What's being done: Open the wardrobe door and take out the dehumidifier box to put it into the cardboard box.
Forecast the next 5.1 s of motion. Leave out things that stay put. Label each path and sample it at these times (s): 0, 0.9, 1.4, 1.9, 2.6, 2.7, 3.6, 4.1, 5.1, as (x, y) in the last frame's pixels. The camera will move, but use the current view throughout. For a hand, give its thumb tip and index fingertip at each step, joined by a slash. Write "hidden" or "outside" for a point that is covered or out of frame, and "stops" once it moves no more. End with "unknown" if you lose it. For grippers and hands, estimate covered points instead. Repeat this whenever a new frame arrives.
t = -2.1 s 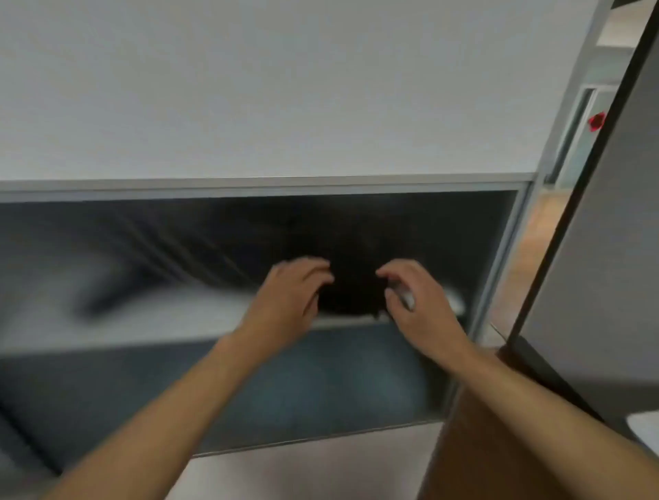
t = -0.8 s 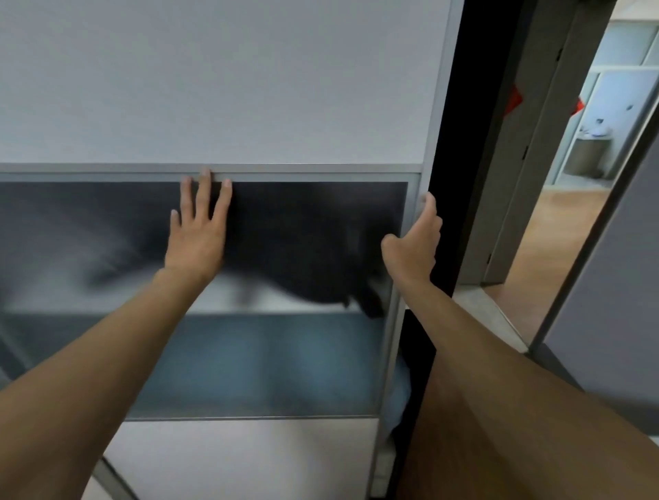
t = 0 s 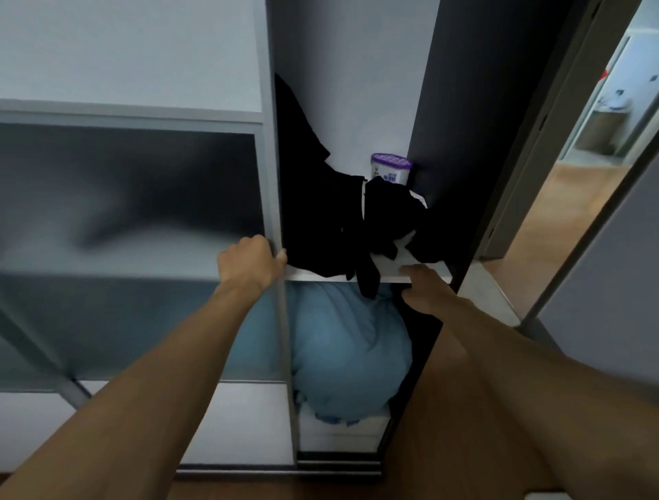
sliding wardrobe door with frosted glass: (134, 237) (100, 251) (115, 265) (115, 265) (115, 265) (115, 265) (115, 265) (115, 265) hidden
purple-lidded dehumidifier box: (390, 169) (390, 169) (390, 169) (386, 165) (391, 164) (393, 159) (363, 214) (224, 377) hidden
left hand: (283, 249)/(262, 257) (271, 287)/(260, 284) (355, 193)/(361, 195) (371, 155)/(375, 159) (376, 149)/(382, 160) (377, 142)/(382, 153) (338, 199)/(351, 206) (171, 384)/(186, 373) unknown
right hand: (407, 293)/(402, 267) (407, 298)/(402, 273) (406, 195)/(405, 189) (401, 162)/(401, 169) (407, 162)/(394, 171) (410, 156)/(399, 163) (387, 186)/(371, 203) (236, 322)/(226, 341) unknown

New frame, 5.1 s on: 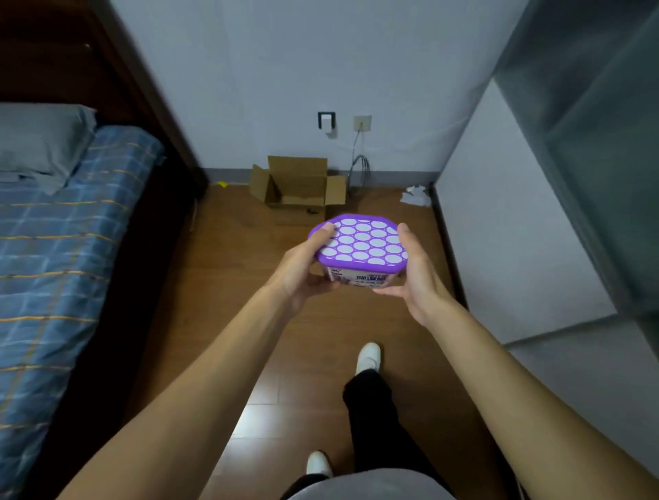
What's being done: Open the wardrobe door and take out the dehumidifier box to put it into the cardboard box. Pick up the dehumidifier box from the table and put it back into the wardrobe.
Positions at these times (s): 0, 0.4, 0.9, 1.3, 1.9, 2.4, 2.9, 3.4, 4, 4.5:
purple-lidded dehumidifier box: (361, 250) (336, 140) (283, 109) (277, 124) (292, 171) (296, 200) (297, 201) (297, 201) (297, 201) hidden
left hand: (338, 226)/(342, 245) (320, 126)/(319, 148) (268, 106)/(274, 118) (265, 121)/(270, 125) (282, 164)/(288, 172) (292, 196)/(293, 200) (290, 186)/(288, 190) (251, 118)/(252, 118) (239, 199)/(239, 197) (279, 359)/(268, 355)
right hand: (397, 226)/(384, 237) (355, 132)/(352, 145) (296, 104)/(298, 111) (290, 122)/(288, 128) (301, 168)/(300, 172) (301, 194)/(300, 198) (302, 181)/(302, 186) (275, 115)/(271, 114) (235, 137)/(230, 139) (257, 269)/(263, 270)

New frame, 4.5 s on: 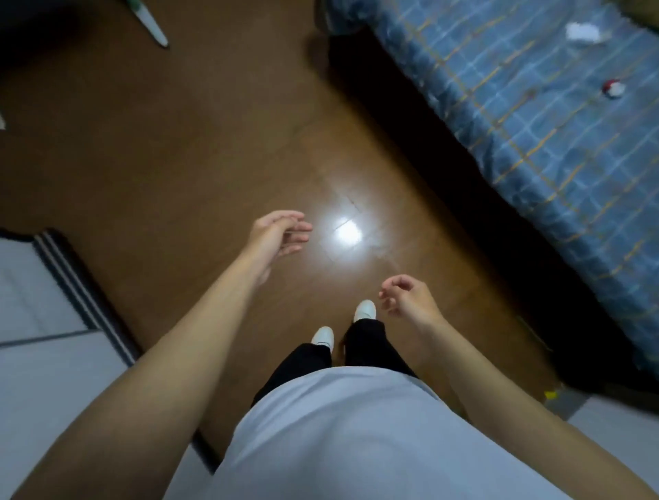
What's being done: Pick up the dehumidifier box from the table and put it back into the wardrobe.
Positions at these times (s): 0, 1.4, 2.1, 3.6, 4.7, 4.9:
left hand: (293, 225)/(304, 220) outside/(6, 14) outside outside outside outside
right hand: (389, 290)/(383, 294) (170, 29)/(164, 33) outside outside outside outside

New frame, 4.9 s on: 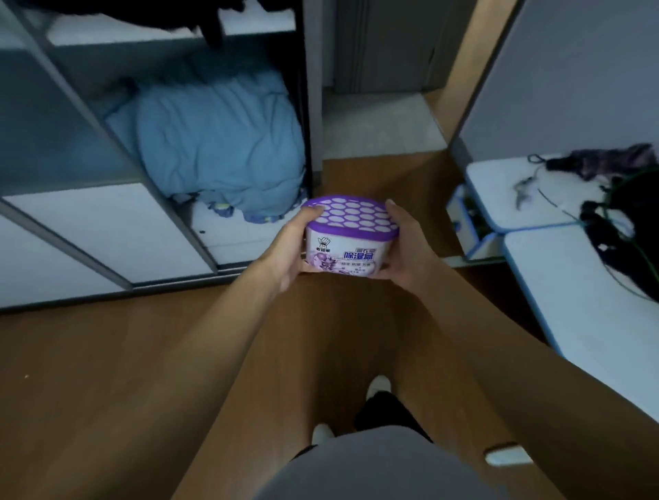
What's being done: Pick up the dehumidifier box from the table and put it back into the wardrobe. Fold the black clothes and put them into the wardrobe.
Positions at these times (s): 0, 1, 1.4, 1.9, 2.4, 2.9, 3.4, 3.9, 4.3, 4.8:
sliding wardrobe door with frosted glass: (57, 144) (57, 144) (57, 144) (57, 144) (57, 144) (57, 144) (57, 144) (57, 144) (57, 144) outside
purple-lidded dehumidifier box: (349, 235) outside outside outside outside outside outside outside stops
left hand: (323, 210)/(333, 218) outside outside outside outside outside outside outside outside outside
right hand: (382, 206)/(365, 219) outside outside outside outside outside outside outside outside outside

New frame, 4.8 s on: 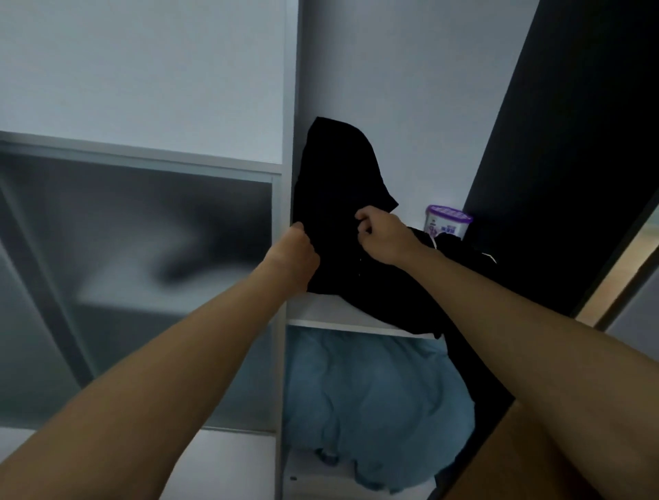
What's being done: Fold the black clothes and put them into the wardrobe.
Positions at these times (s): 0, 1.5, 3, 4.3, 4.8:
sliding wardrobe door with frosted glass: (144, 268) outside stops
black trousers: (338, 211) (294, 216) (261, 412) outside outside
left hand: (307, 266)/(297, 257) (286, 222)/(281, 230) (199, 471)/(215, 422) outside outside
right hand: (361, 233)/(356, 217) (301, 242)/(315, 230) (314, 464)/(316, 413) outside outside

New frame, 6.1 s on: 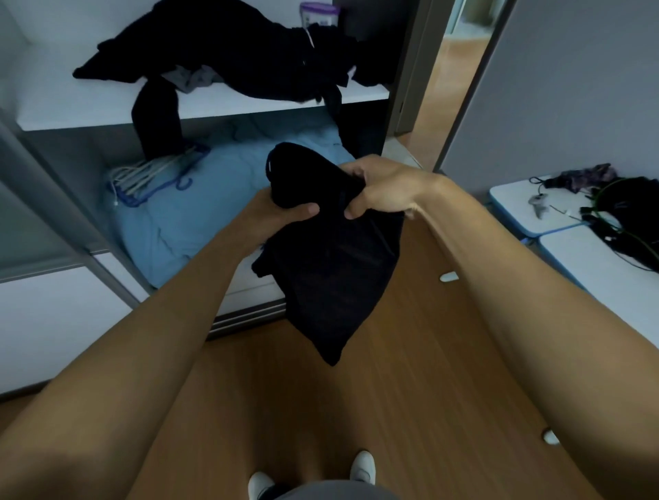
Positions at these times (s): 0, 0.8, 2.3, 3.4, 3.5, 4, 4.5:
black trousers: (329, 253) (303, 282) (327, 310) (314, 333) (315, 334) (301, 329) (292, 333)
left hand: (322, 207)/(312, 188) (270, 208)/(273, 222) (266, 267)/(281, 275) (260, 309)/(269, 308) (258, 293)/(272, 301) (271, 276)/(279, 287) (258, 284)/(267, 289)
right hand: (350, 219)/(329, 200) (329, 228)/(329, 217) (378, 229)/(345, 239) (342, 304)/(323, 303) (346, 305)/(329, 302) (333, 313)/(327, 302) (322, 296)/(318, 292)

